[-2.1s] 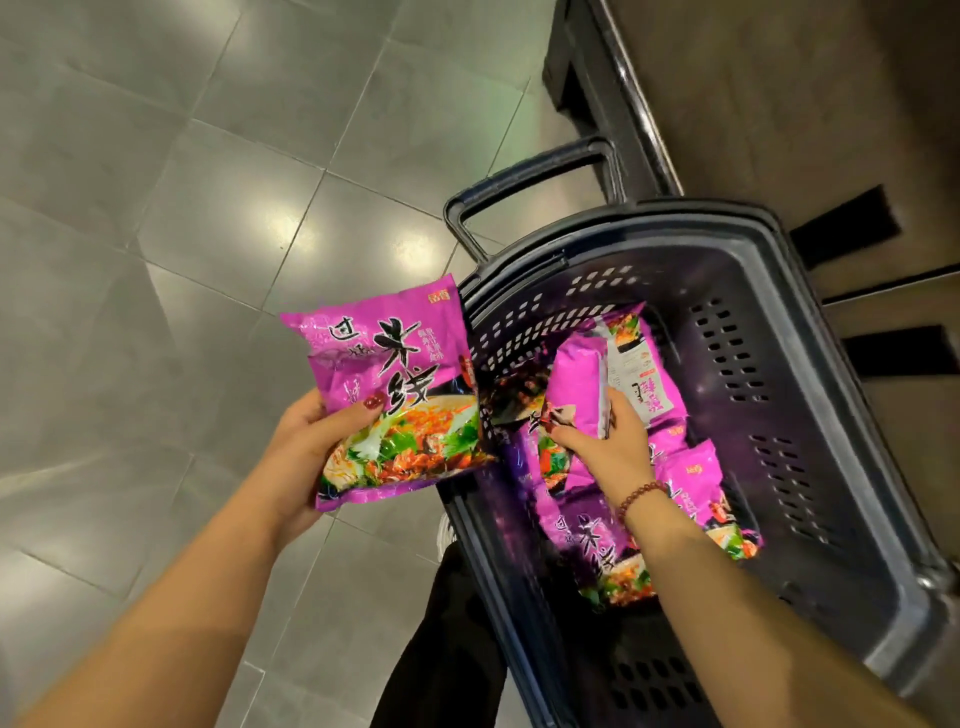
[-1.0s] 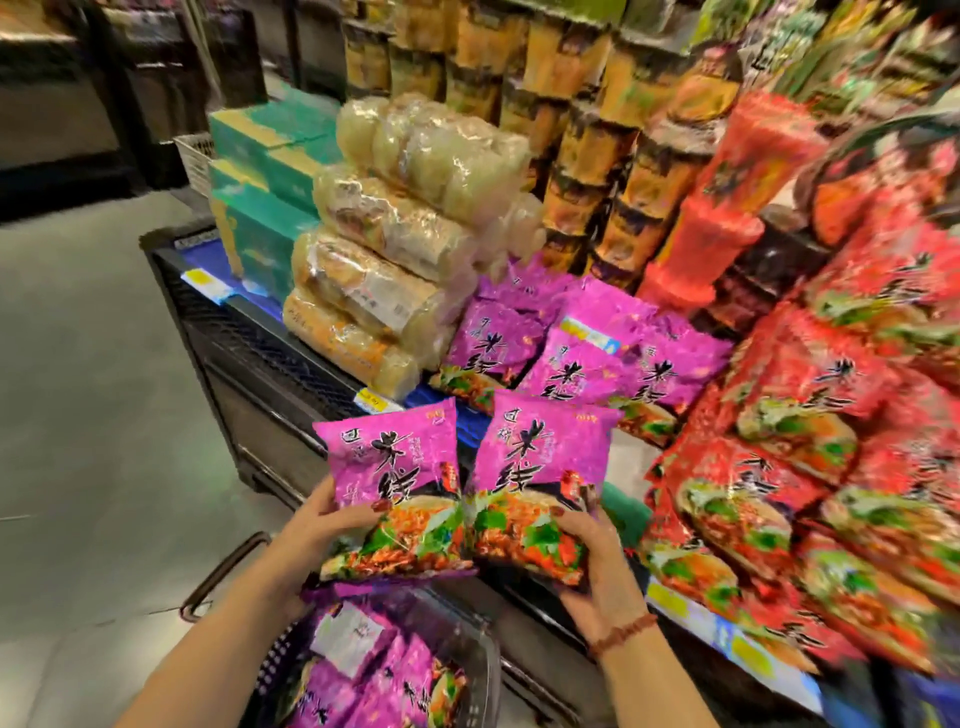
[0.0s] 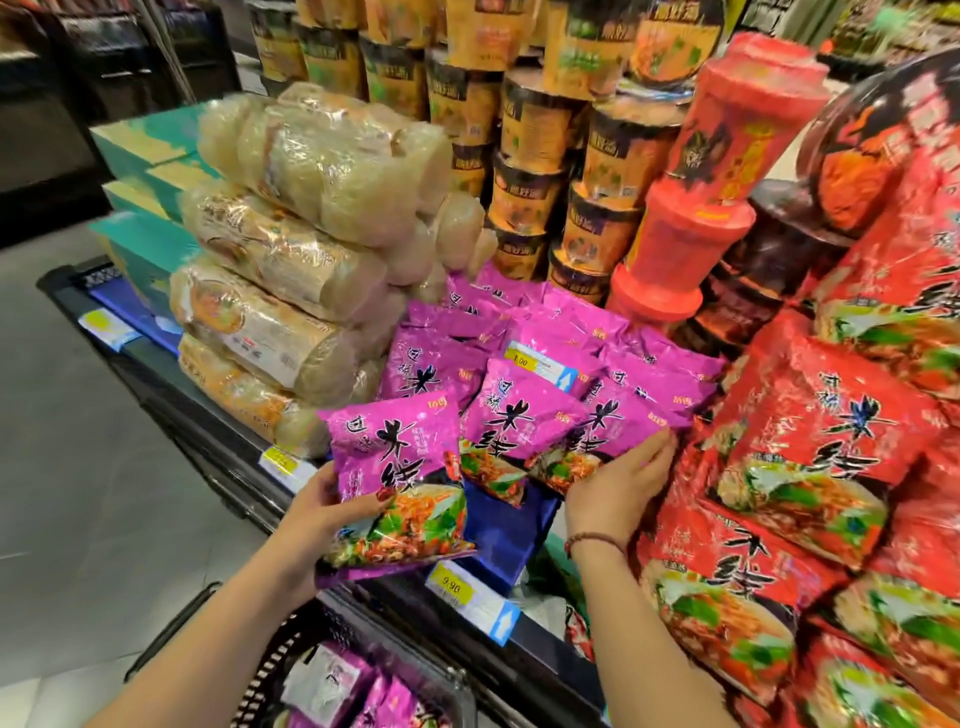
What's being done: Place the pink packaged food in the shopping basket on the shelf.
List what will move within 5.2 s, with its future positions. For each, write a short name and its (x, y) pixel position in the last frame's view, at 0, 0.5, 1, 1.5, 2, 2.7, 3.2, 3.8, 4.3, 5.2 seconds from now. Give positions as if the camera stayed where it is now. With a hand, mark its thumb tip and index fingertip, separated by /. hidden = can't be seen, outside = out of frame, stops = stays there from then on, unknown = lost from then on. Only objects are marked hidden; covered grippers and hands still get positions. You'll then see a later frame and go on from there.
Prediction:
pink rice noodle packet: (398, 483) (389, 494) (416, 488) (433, 397) (402, 407) (418, 385) (427, 395) stops
left hand: (387, 508)/(380, 464) (404, 514)/(375, 461) (419, 510)/(394, 459) (392, 545)/(352, 494) (381, 547)/(351, 484) (382, 537)/(357, 475) (286, 565)/(274, 516) outside outside outside
right hand: (601, 474)/(662, 437) (562, 490)/(600, 427) (425, 511)/(478, 424) (425, 442)/(469, 358) (387, 458)/(413, 390) (379, 452)/(358, 402) (343, 510)/(340, 454) (245, 715)/(254, 645) outside/(315, 674) (295, 697)/(314, 665)

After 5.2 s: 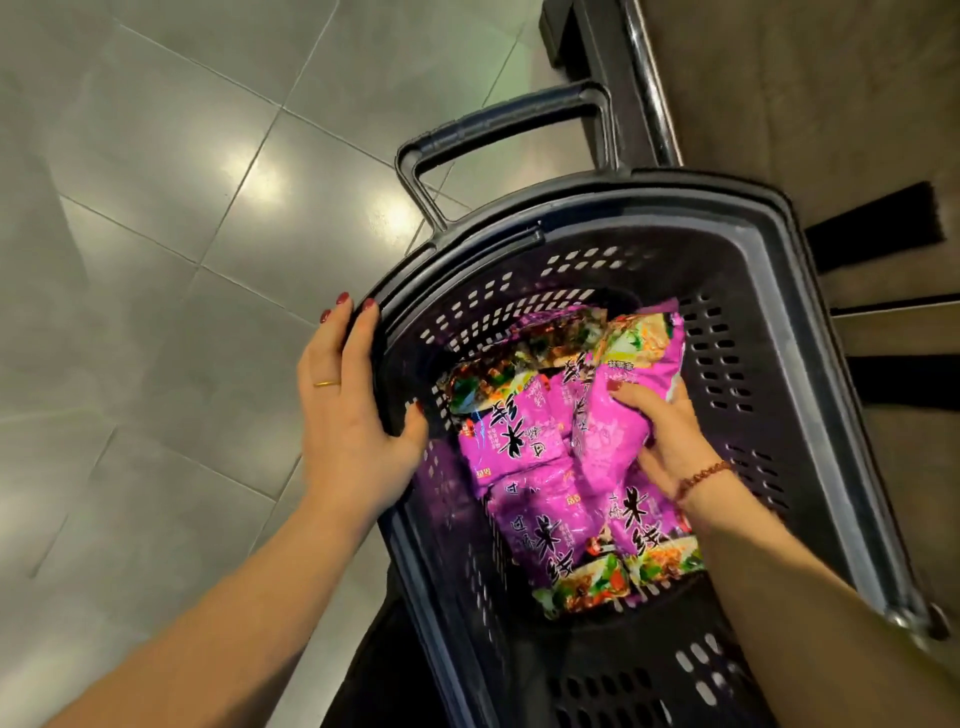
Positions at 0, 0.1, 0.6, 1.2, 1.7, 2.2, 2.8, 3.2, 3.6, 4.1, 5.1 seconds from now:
pink rice noodle packet: (627, 393) (640, 400) (527, 437) (489, 382) (354, 390) (350, 388) (352, 394) (267, 708) hidden hidden hidden
pink rice noodle packet: (506, 417) (506, 417) (506, 417) (506, 417) (506, 417) (506, 417) (550, 433) outside hidden hidden hidden
left hand: (418, 398)/(366, 303) (418, 403)/(367, 304) (481, 379)/(435, 206) (456, 435)/(392, 400) (378, 422)/(322, 334) (388, 422)/(298, 333) (420, 418)/(305, 362) (347, 692)/(155, 486) unknown
right hand: (601, 389)/(627, 362) (640, 403)/(617, 382) (555, 419)/(549, 413) (503, 438)/(502, 394) (485, 402)/(455, 394) (516, 417)/(547, 399) (544, 430)/(574, 415) unknown

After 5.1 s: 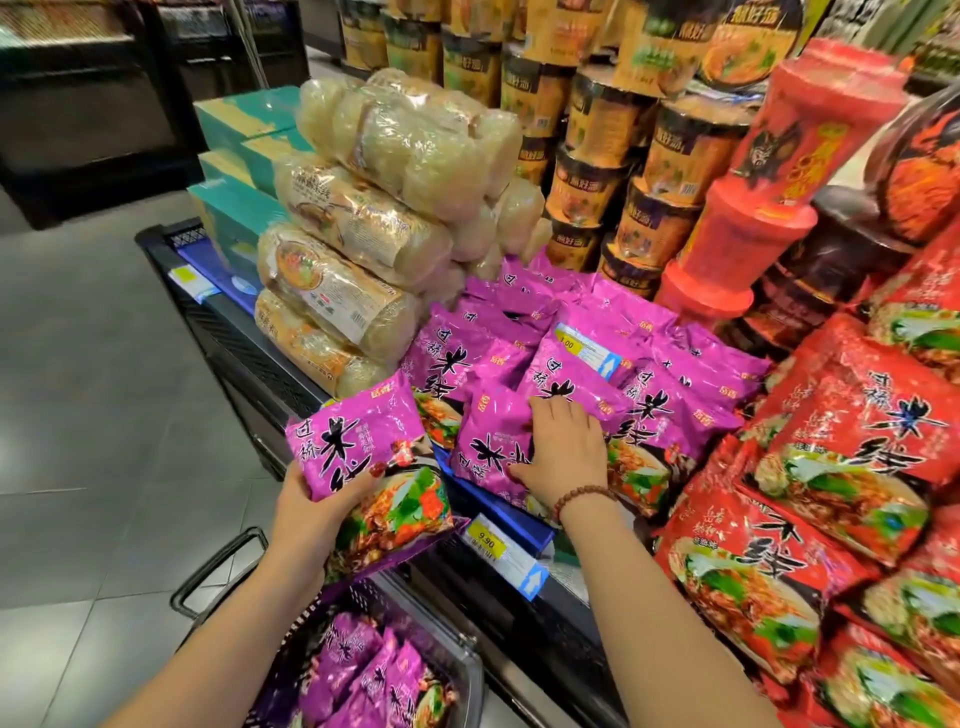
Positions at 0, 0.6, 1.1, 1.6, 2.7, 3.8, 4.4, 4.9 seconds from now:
pink rice noodle packet: (372, 477) (363, 487) (361, 485) (446, 477) (637, 474) (652, 458) stops
pink rice noodle packet: (507, 443) (528, 429) stops
left hand: (385, 480)/(347, 453) (373, 487)/(335, 460) (370, 486)/(331, 460) (468, 492)/(421, 442) (540, 499)/(565, 415) (248, 573)/(250, 535) (194, 660)/(185, 628) (205, 675)/(192, 644)
right hand: (509, 457)/(534, 401) (510, 433)/(600, 432) (472, 451)/(490, 391) (499, 458)/(536, 405) (583, 462)/(650, 419) (364, 572)/(388, 518) (312, 650)/(324, 614) (333, 649)/(348, 618)

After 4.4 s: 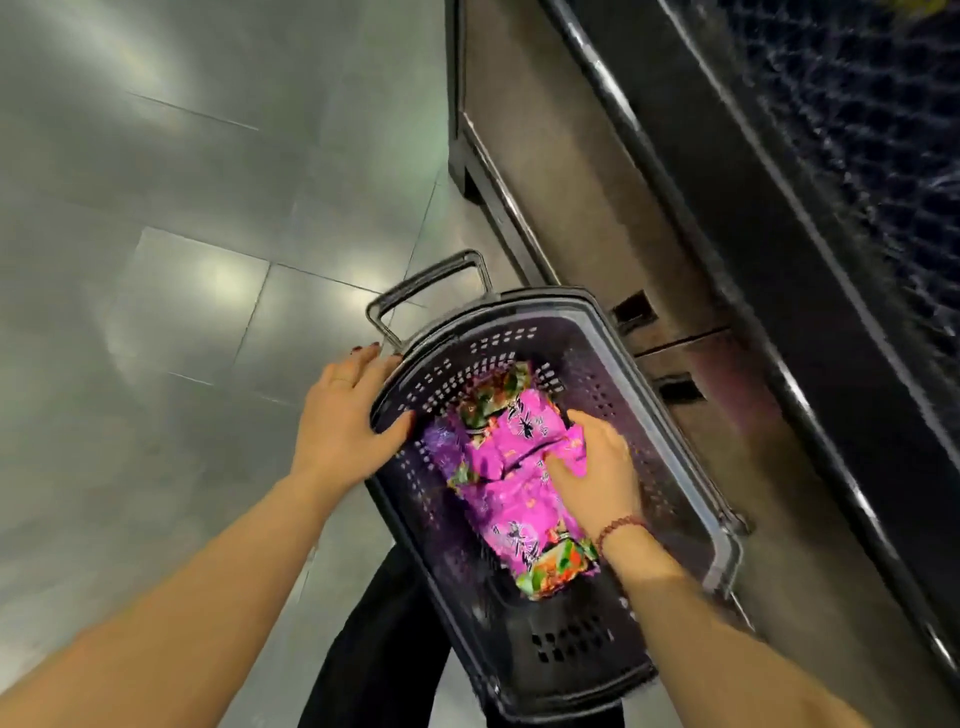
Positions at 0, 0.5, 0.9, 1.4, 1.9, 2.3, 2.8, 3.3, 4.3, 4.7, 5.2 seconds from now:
pink rice noodle packet: (510, 420) (507, 420) (509, 428) (515, 437) (508, 439) (495, 427) (510, 423) (548, 449) outside outside outside
pink rice noodle packet: (528, 537) (528, 537) (528, 537) (528, 537) (528, 537) (526, 545) (542, 546) (839, 682) hidden hidden hidden
left hand: (414, 414)/(396, 359) (401, 410)/(390, 371) (404, 413)/(391, 372) (480, 459)/(472, 393) (488, 467)/(467, 440) (486, 457)/(464, 439) (509, 467)/(493, 445) (593, 596)/(538, 493) unknown
right hand: (550, 455)/(567, 412) (517, 422)/(538, 396) (508, 426)/(536, 411) (529, 461)/(528, 421) (527, 451)/(540, 405) (519, 543)/(550, 513) (546, 529)/(570, 522) (855, 664)/(894, 646) unknown

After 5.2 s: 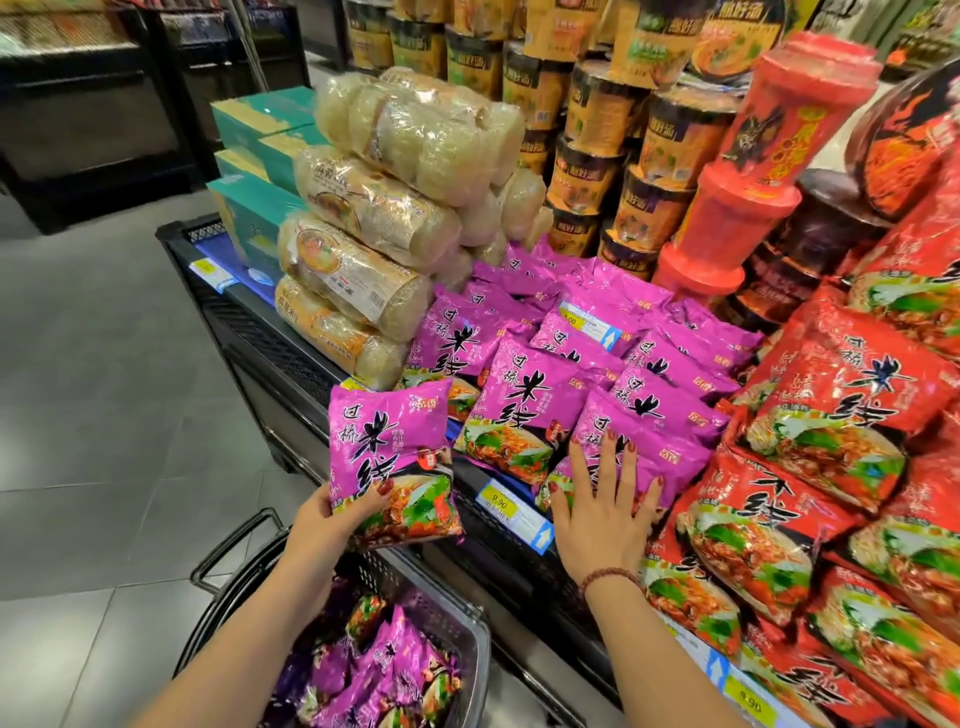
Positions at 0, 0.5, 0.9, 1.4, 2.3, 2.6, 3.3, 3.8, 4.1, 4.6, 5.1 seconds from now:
pink rice noodle packet: (393, 462) (424, 399) (452, 368) stops
pink rice noodle packet: hidden hidden hidden hidden hidden (347, 627) (388, 656) (347, 648) (317, 644) (306, 646) (276, 622)
pink rice noodle packet: hidden hidden hidden hidden hidden hidden hidden hidden (386, 646) (392, 656) (381, 619)
left hand: (402, 495)/(378, 480) (424, 424)/(399, 403) (421, 425)/(437, 345) (430, 424)/(455, 344) (282, 590)/(284, 531) (272, 662)/(258, 623) (343, 675)/(325, 648) (346, 666)/(338, 656) (321, 649)/(311, 652) (311, 646)/(302, 652) (280, 633)/(268, 627)
right hand: (560, 491)/(579, 451) (427, 424)/(473, 352) (434, 416)/(485, 362) (451, 441)/(478, 354) (353, 599)/(371, 536) (361, 652)/(379, 593) (401, 691)/(424, 659) (348, 649)/(355, 648) (389, 639)/(397, 635) (384, 677)/(406, 655) (371, 629)/(397, 601)

